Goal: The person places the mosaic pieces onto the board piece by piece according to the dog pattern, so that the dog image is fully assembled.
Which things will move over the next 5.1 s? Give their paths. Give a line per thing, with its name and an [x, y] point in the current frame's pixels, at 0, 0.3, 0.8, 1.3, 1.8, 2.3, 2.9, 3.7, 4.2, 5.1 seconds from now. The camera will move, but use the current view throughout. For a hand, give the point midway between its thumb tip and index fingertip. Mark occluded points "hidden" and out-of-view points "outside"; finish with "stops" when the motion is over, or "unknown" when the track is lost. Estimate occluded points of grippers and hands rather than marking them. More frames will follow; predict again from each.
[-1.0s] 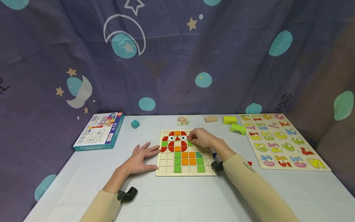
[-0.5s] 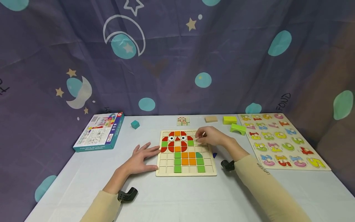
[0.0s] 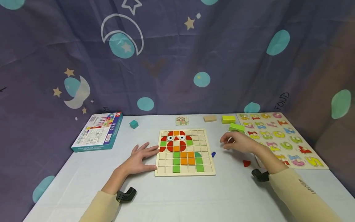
red quarter-circle mosaic piece: [247, 163] [247, 163] [246, 164] [244, 167] [246, 168] [220, 155] [196, 146] [190, 148] stops
right hand: [227, 146] [239, 154] [248, 166] [248, 170] [246, 170] [224, 154] [201, 145] [195, 147] stops

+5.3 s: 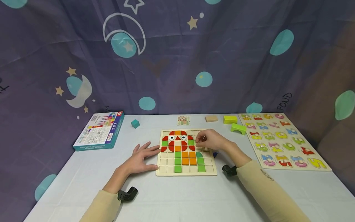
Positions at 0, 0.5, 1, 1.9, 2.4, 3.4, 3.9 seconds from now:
blue semicircle mosaic piece: [215, 154] [215, 154] [215, 154] [213, 152] [206, 154] stops
right hand: [202, 146] [218, 152] [221, 156] [219, 154] [213, 157] stops

